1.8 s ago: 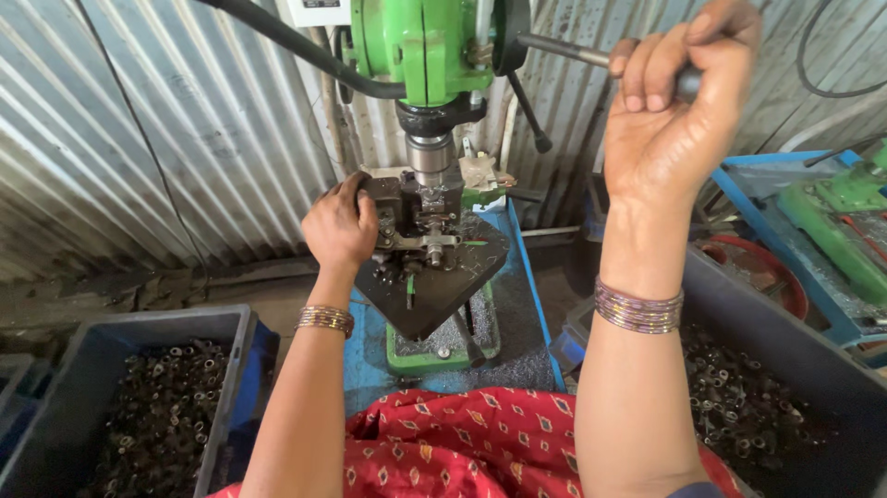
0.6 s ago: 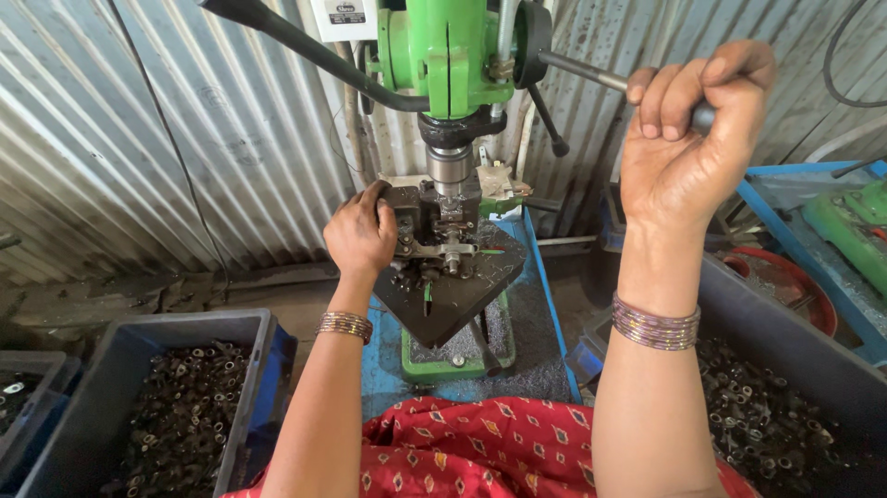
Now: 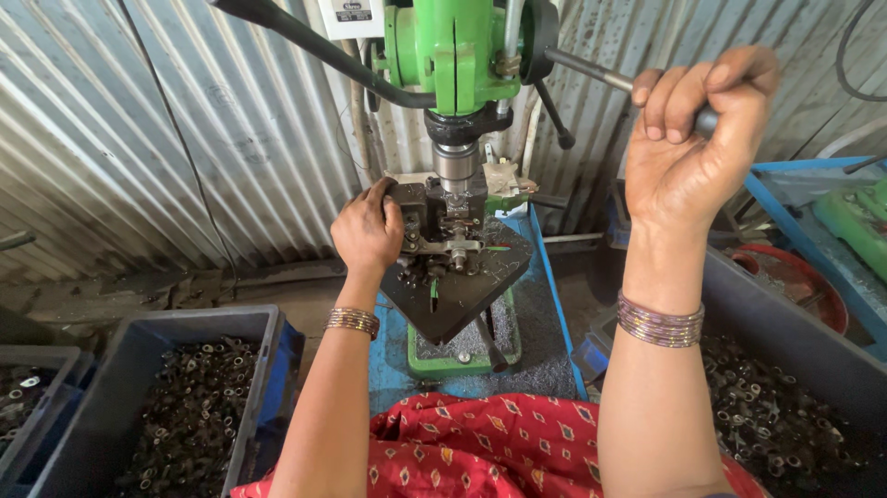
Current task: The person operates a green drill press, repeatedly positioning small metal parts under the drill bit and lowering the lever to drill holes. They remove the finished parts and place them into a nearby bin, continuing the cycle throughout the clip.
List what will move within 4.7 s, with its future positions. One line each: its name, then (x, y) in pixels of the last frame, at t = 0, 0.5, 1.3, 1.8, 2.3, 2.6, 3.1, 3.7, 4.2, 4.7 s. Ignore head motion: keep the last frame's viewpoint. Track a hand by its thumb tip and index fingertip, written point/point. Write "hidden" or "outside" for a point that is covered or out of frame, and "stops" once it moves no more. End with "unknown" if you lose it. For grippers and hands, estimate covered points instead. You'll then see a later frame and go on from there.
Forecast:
drill press feed lever: (613, 77) (600, 105) (615, 7) (612, 7) (611, 7) (610, 7) (612, 3) (606, 23) (603, 56) (605, 57)
metal toggle clamp: (414, 241) (414, 240) (401, 254) (401, 254) (401, 254) (401, 254) (405, 251) (413, 239) stops
left hand: (388, 198)/(388, 178) (390, 195)/(389, 179) (427, 228)/(441, 216) (491, 286)/(487, 257) (456, 231)/(457, 220) (451, 227)/(444, 221) (415, 237)/(403, 219) (402, 187)/(386, 182) (389, 183)/(384, 181) (389, 179)/(385, 176)
right hand: (722, 76)/(715, 89) (689, 124)/(682, 133) outside outside outside outside outside outside (717, 14)/(713, 11) (713, 25)/(710, 21)

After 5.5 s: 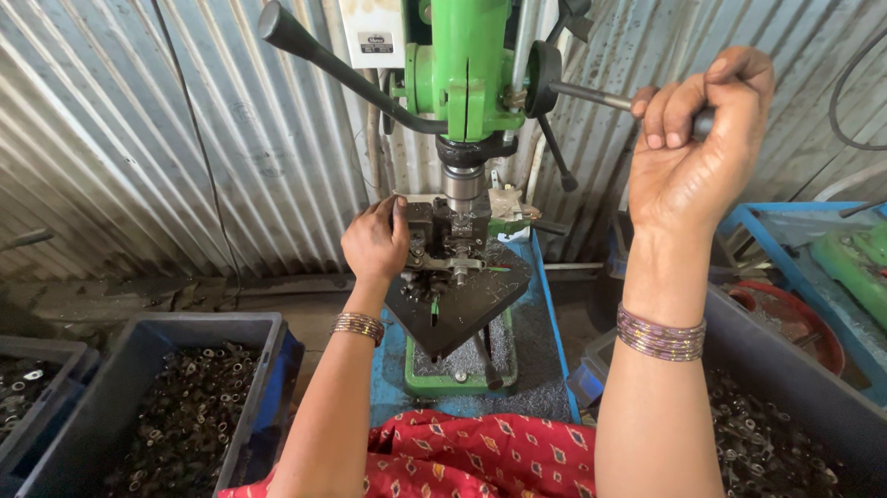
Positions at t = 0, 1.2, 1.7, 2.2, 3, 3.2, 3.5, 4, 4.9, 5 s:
drill press feed lever: (615, 101) (614, 105) (616, 106) (616, 107) (604, 125) (604, 109) (621, 42) (621, 29) stops
metal toggle clamp: (419, 256) (418, 256) (418, 256) (418, 254) (414, 250) (410, 251) (394, 261) stops
left hand: (400, 199)/(396, 196) (397, 199)/(396, 195) (396, 198)/(395, 196) (394, 196)/(394, 196) (390, 188)/(389, 188) (385, 196)/(363, 206) (400, 257)/(391, 254) (459, 250)/(482, 246) (493, 267)/(478, 256) (494, 263)/(470, 250)
right hand: (716, 80)/(714, 83) (721, 92)/(716, 100) (720, 101)/(716, 106) (723, 104)/(713, 116) (702, 138)/(693, 150) (711, 110)/(699, 117) outside/(722, 9) outside outside outside

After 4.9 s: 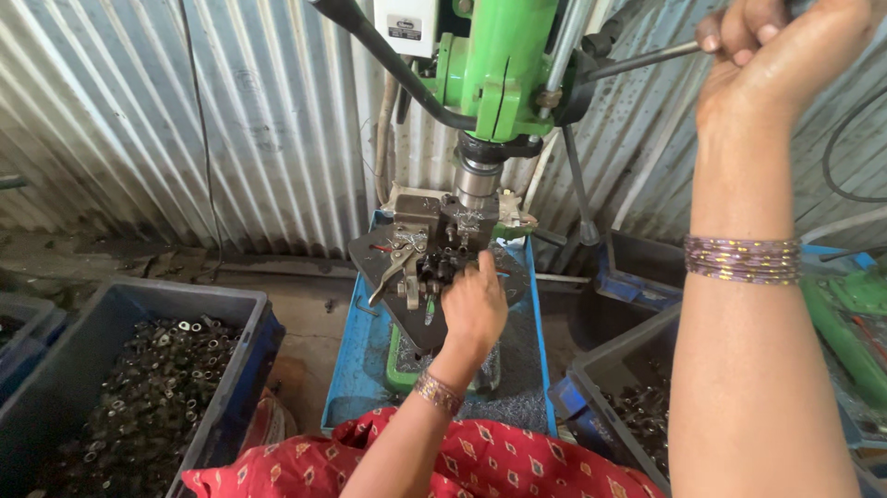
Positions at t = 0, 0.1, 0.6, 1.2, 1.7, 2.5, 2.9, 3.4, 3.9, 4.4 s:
handful of small metal parts: hidden (481, 269) (462, 254) (458, 266) (565, 319) hidden hidden hidden hidden hidden
left hand: (497, 278)/(483, 265) (499, 275)/(476, 258) (462, 254)/(445, 238) (465, 271)/(448, 249) (575, 329)/(568, 293) (489, 269)/(469, 251) (498, 265)/(480, 259) (525, 287)/(504, 267) (506, 280)/(497, 264) (504, 292)/(492, 275)
right hand: outside outside/(790, 28) outside/(794, 13) outside/(781, 38) outside/(782, 42) outside/(786, 36) outside outside outside outside

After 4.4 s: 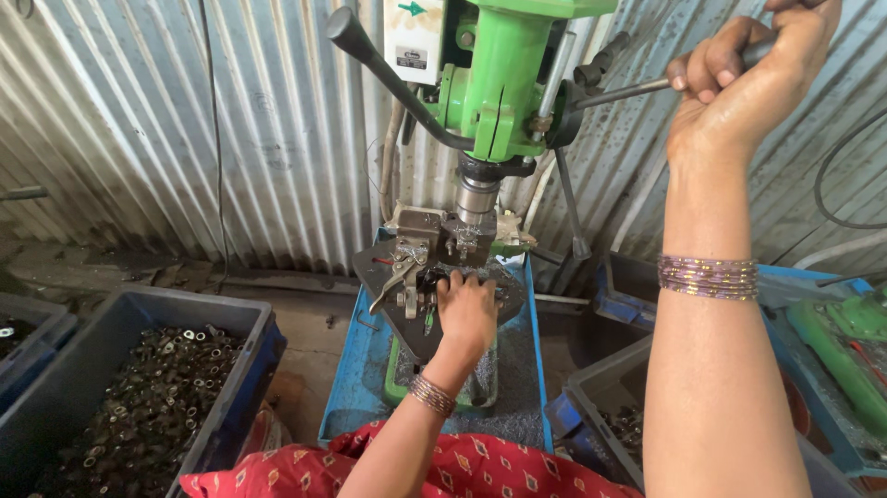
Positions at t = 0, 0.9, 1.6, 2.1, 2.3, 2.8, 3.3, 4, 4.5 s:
drill press feed lever: (640, 89) (640, 87) (642, 87) (634, 120) (639, 124) (643, 129) (646, 132) (654, 127) (658, 127)
metal toggle clamp: (402, 273) (402, 273) (415, 260) (414, 263) (415, 262) (416, 264) (418, 264) stops
left hand: (499, 305)/(488, 288) (465, 261)/(474, 259) (421, 208)/(404, 196) (415, 208)/(400, 204) (417, 208)/(401, 203) (415, 208)/(404, 205) (417, 207)/(406, 205) (416, 202)/(408, 199) (418, 200)/(408, 197)
right hand: (787, 12)/(767, 23) (810, 16)/(754, 49) (795, 39)/(742, 88) (745, 114)/(735, 121) (745, 120)/(735, 128) (747, 131)/(739, 141) (749, 135)/(743, 143) (757, 141)/(751, 149) (762, 143)/(755, 151)

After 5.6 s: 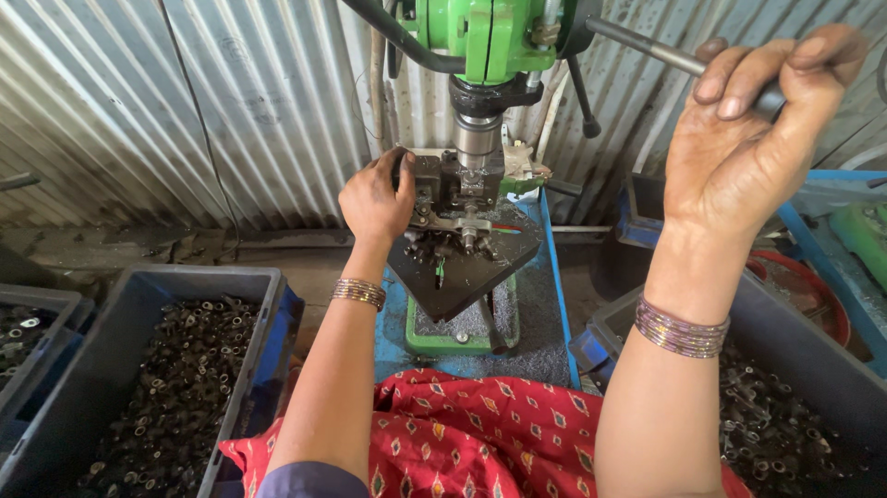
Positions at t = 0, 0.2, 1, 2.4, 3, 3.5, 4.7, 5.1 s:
drill press feed lever: (671, 55) (668, 58) (659, 84) outside outside outside outside (700, 14)
left hand: (409, 155)/(401, 150) (408, 155)/(400, 150) (411, 155)/(401, 151) (610, 287)/(597, 245) (508, 251)/(512, 241) (464, 205)/(455, 196) (418, 156)/(406, 152) (413, 156)/(407, 151)
right hand: (798, 78)/(785, 93) (793, 83)/(781, 98) (755, 118)/(742, 135) outside outside outside outside outside/(823, 15)

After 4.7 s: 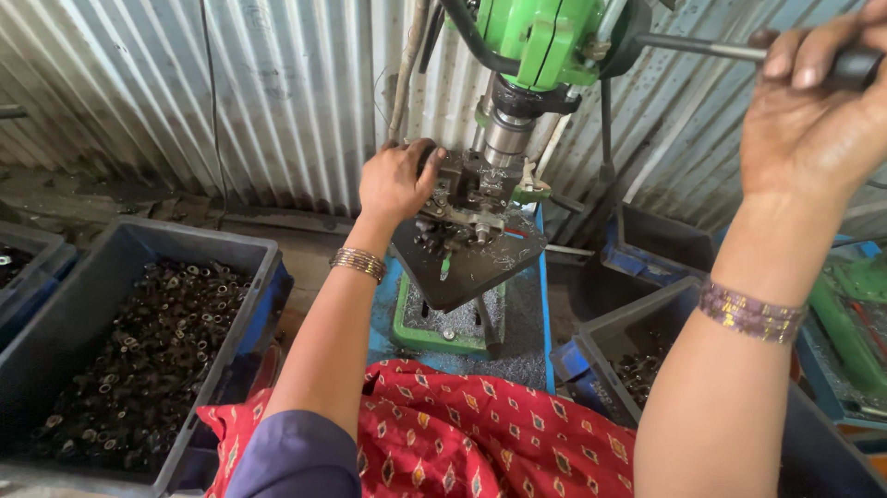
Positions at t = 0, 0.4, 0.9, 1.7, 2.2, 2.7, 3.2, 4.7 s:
drill press feed lever: (730, 50) (724, 65) (726, 71) (716, 80) (714, 84) (713, 85) (712, 85) (691, 122)
right hand: outside/(839, 64) (875, 67)/(828, 84) (863, 81)/(820, 97) (851, 107)/(814, 121) (838, 110)/(804, 125) (825, 115)/(798, 130) (821, 120)/(797, 136) (767, 170)/(758, 184)

